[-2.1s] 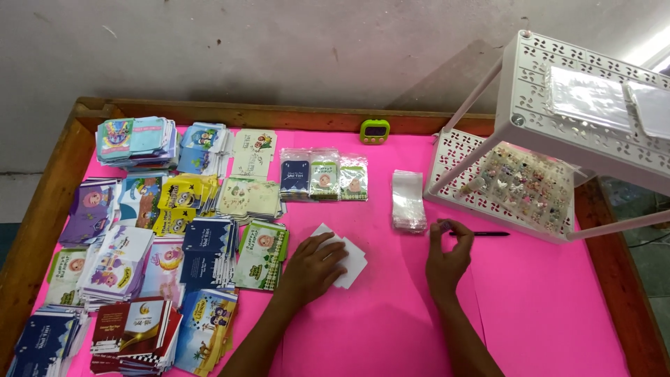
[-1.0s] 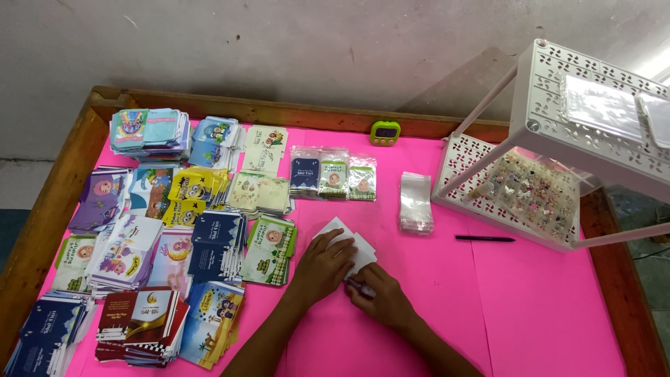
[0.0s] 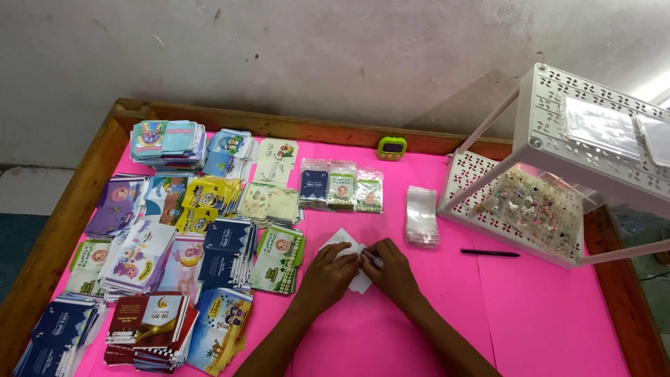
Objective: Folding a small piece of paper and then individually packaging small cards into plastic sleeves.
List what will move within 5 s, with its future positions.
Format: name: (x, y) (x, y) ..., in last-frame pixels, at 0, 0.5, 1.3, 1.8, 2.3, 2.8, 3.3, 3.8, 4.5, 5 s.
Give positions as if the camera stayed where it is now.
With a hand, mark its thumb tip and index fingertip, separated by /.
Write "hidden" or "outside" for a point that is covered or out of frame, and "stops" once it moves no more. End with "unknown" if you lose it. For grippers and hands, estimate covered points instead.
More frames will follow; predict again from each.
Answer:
small purple glue stick: (373, 258) (373, 254) (375, 294) (369, 294) (368, 249) (376, 291) (382, 283) (373, 251) (376, 254) (371, 298)
right hand: (364, 259)/(369, 255) (364, 254)/(366, 250) (363, 295)/(366, 287) (359, 296)/(361, 290) (358, 248)/(364, 244) (368, 288)/(371, 284) (371, 282)/(375, 276) (363, 250)/(369, 246) (364, 255)/(371, 249) (360, 302)/(361, 293)

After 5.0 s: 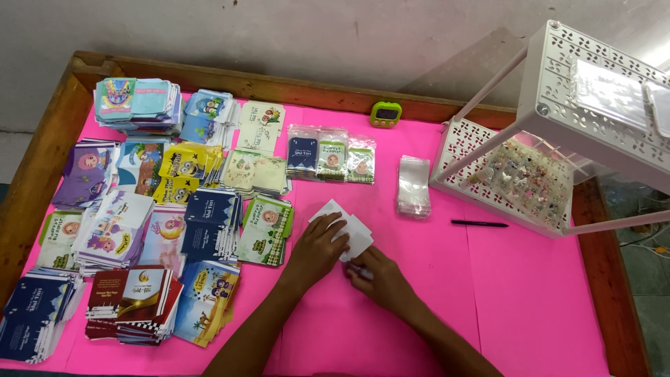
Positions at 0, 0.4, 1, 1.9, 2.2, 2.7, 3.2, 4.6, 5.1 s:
small purple glue stick: (361, 270) (363, 267) (359, 220) (364, 261) (376, 249) (373, 240) (365, 226) (362, 271) (359, 219)
right hand: (350, 274)/(351, 266) (352, 264)/(356, 258) (349, 220)/(354, 215) (355, 260)/(360, 256) (363, 249)/(369, 242) (362, 242)/(368, 235) (354, 227)/(359, 220) (347, 272)/(349, 264) (350, 219)/(354, 214)

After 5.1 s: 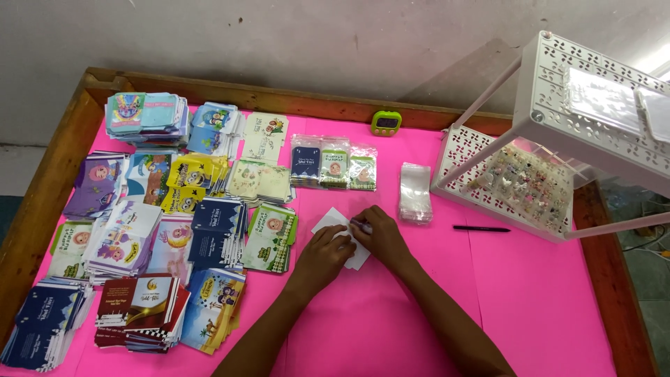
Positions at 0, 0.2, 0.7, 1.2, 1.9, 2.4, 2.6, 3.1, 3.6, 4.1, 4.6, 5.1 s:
white and green paper envelope: (343, 239) (343, 238) (345, 238) (344, 239) (344, 239) (342, 238) (343, 238) (343, 238) (344, 239) (344, 238) (367, 247) (369, 246)
small purple glue stick: (362, 226) (368, 232) (369, 274) (367, 271) (370, 236) (377, 261) (377, 257) (371, 234) (377, 249) (384, 249) (459, 214) (452, 217)
left hand: (349, 250)/(353, 248) (351, 250)/(354, 248) (349, 251)/(354, 249) (350, 251)/(353, 249) (350, 250)/(353, 248) (350, 251)/(353, 249) (350, 250)/(353, 248) (352, 251)/(354, 244) (352, 252)/(352, 244) (352, 252)/(351, 247) (351, 265)/(373, 249) (358, 275)/(365, 257)
right hand: (353, 226)/(357, 221) (358, 232)/(363, 227) (354, 275)/(357, 267) (355, 272)/(359, 265) (360, 236)/(365, 230) (366, 260)/(371, 252) (366, 256)/(372, 250) (359, 235)/(364, 228) (367, 251)/(373, 244) (373, 249)/(378, 242) (452, 216)/(461, 208) (440, 222)/(457, 207)

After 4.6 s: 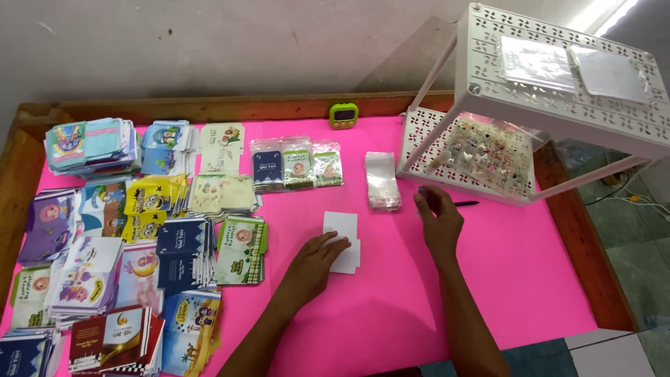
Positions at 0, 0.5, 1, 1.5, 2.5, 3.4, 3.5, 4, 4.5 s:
left hand: (328, 262)/(346, 243) (335, 271)/(339, 252) (338, 252)/(338, 248) (332, 252)/(334, 250) (332, 258)/(338, 258) (329, 257)/(340, 257) (328, 257)/(340, 257) (330, 262)/(339, 258) (325, 263)/(339, 258)
right hand: (416, 197)/(424, 188) (406, 205)/(421, 188) (359, 250)/(356, 240) (352, 251)/(355, 247) (350, 255)/(354, 247) (349, 255)/(355, 247) (350, 256)/(355, 247) (350, 256)/(355, 247) (358, 257)/(358, 246)

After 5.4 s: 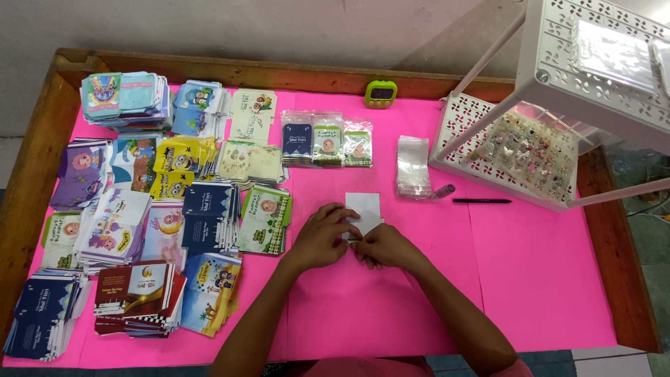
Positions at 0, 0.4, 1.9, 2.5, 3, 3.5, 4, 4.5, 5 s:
white and green paper envelope: (363, 219) (361, 218) (361, 218) (357, 217) (350, 230) stops
left hand: (345, 245)/(358, 237) (344, 245)/(356, 237) (342, 246)/(356, 227) (361, 245)/(359, 222) (364, 226)/(362, 208) (364, 228)/(362, 215) stops
right hand: (353, 248)/(360, 261) (363, 248)/(371, 259) (367, 249)/(374, 259) (371, 236)/(388, 220) (373, 234)/(374, 209) (375, 232)/(372, 213) stops

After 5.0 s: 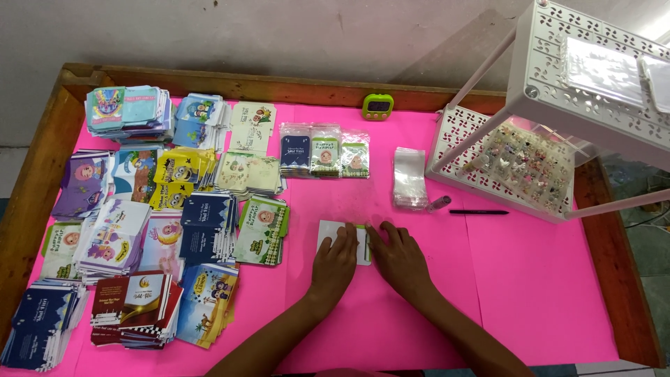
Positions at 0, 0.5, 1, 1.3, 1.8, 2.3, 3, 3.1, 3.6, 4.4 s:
right hand: (372, 245)/(369, 229) (378, 247)/(362, 225) (386, 242)/(370, 227) (385, 241)/(374, 229) (368, 215)/(370, 225) (354, 226)/(362, 236) (373, 229)/(382, 238) (377, 229)/(385, 238) (361, 228)/(369, 237) (372, 240)/(374, 231)

